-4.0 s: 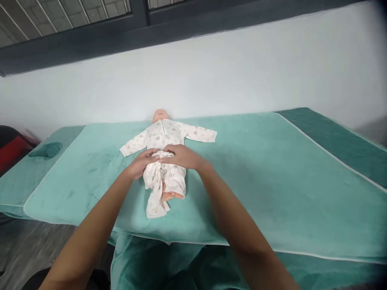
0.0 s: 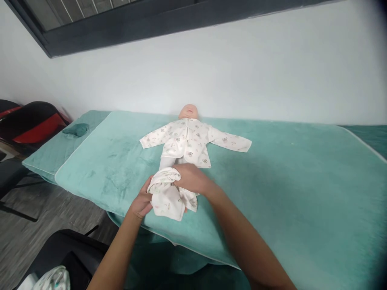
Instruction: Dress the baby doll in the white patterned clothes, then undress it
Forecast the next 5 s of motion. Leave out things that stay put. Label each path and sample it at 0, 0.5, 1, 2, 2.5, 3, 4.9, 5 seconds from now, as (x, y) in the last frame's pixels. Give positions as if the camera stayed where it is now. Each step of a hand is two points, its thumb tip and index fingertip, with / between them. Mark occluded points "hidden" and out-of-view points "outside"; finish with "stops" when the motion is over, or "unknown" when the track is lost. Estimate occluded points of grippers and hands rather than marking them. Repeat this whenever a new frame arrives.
white patterned baby pants: (172, 193) (174, 191) (170, 179) (175, 181) (178, 183) (178, 183) (187, 165) (184, 165)
white patterned baby shirt: (187, 140) (187, 140) (187, 140) (187, 140) (186, 136) (187, 135) (187, 130) (187, 130)
left hand: (160, 196)/(159, 176) (165, 193)/(161, 178) (159, 162)/(158, 158) (157, 165)/(159, 157) (179, 158)/(181, 152) (150, 143)/(150, 147) (170, 140)/(168, 141) (170, 141)/(168, 142)
right hand: (174, 180)/(173, 179) (176, 171)/(175, 173) (176, 170)/(171, 167) (181, 170)/(183, 164) (188, 158)/(192, 156) (218, 148)/(217, 151) unknown

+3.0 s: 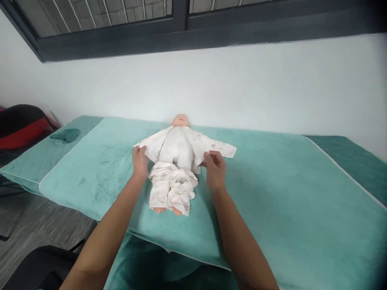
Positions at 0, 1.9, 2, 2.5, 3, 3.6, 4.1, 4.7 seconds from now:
white patterned baby pants: (172, 186) (180, 170) (177, 170) (172, 175) (171, 171) (172, 165) (172, 168) (171, 169)
left hand: (145, 150)/(145, 153) (164, 147)/(161, 148) (164, 147)/(162, 149) (162, 155)/(163, 152) (164, 140)/(160, 140) (167, 140)/(167, 139) (161, 139)/(157, 144) (166, 148)/(167, 147)

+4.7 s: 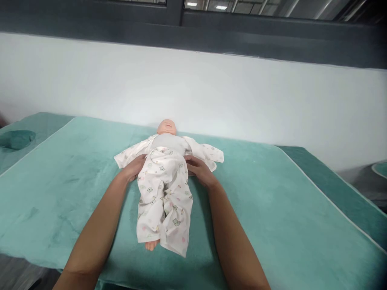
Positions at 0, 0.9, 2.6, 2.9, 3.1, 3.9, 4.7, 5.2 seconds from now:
white patterned baby pants: (164, 194) (168, 193) (176, 194) (172, 191) (171, 192) (170, 191) stops
left hand: (155, 161)/(155, 158) (158, 153)/(169, 156) unknown
right hand: (183, 164)/(183, 164) (193, 163)/(193, 160) (189, 155)/(191, 153) (190, 153)/(190, 154) (189, 150)/(188, 155) (177, 142)/(179, 145) (184, 152)/(185, 157) (182, 154)/(183, 156)

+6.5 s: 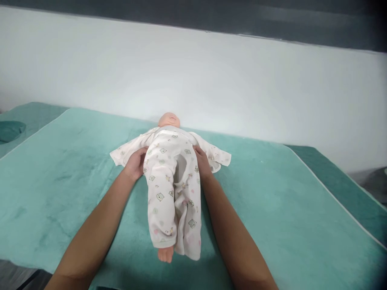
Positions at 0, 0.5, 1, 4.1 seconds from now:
white patterned baby pants: (173, 187) (180, 185) (179, 185) (183, 184)
left hand: (151, 150)/(156, 148) (162, 160)/(164, 154) (162, 159)/(164, 152) (158, 153)/(161, 149)

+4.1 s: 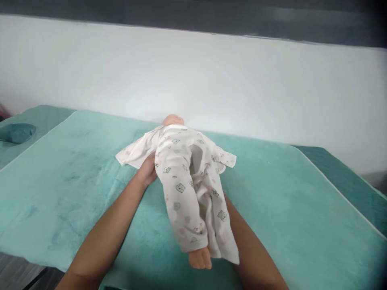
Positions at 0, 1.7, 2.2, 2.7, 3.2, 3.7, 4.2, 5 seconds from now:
baby doll: (183, 158) (173, 163) (174, 165) (170, 166) stops
white patterned baby pants: (191, 185) (172, 195) (173, 197) (171, 197) (168, 198) (169, 192) (171, 188) (170, 200)

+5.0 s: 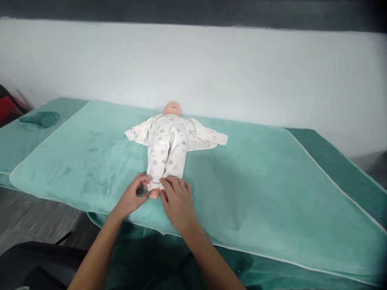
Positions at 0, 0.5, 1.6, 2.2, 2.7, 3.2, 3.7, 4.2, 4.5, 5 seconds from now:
left hand: (148, 191)/(151, 181) (143, 194)/(142, 195) (154, 199)/(158, 189) (139, 186)/(143, 190) (154, 145)/(158, 143) (164, 153)/(164, 140) (154, 148)/(156, 146) (155, 150)/(155, 149) (152, 151)/(152, 153) (149, 158)/(151, 161)
right hand: (165, 191)/(158, 184) (165, 200)/(158, 196) (181, 206)/(180, 192) (177, 196)/(175, 194) (185, 149)/(181, 149) (182, 146)/(181, 143) (181, 150)/(180, 149) (181, 159)/(179, 158) (182, 157)/(180, 156) (184, 166)/(183, 173)

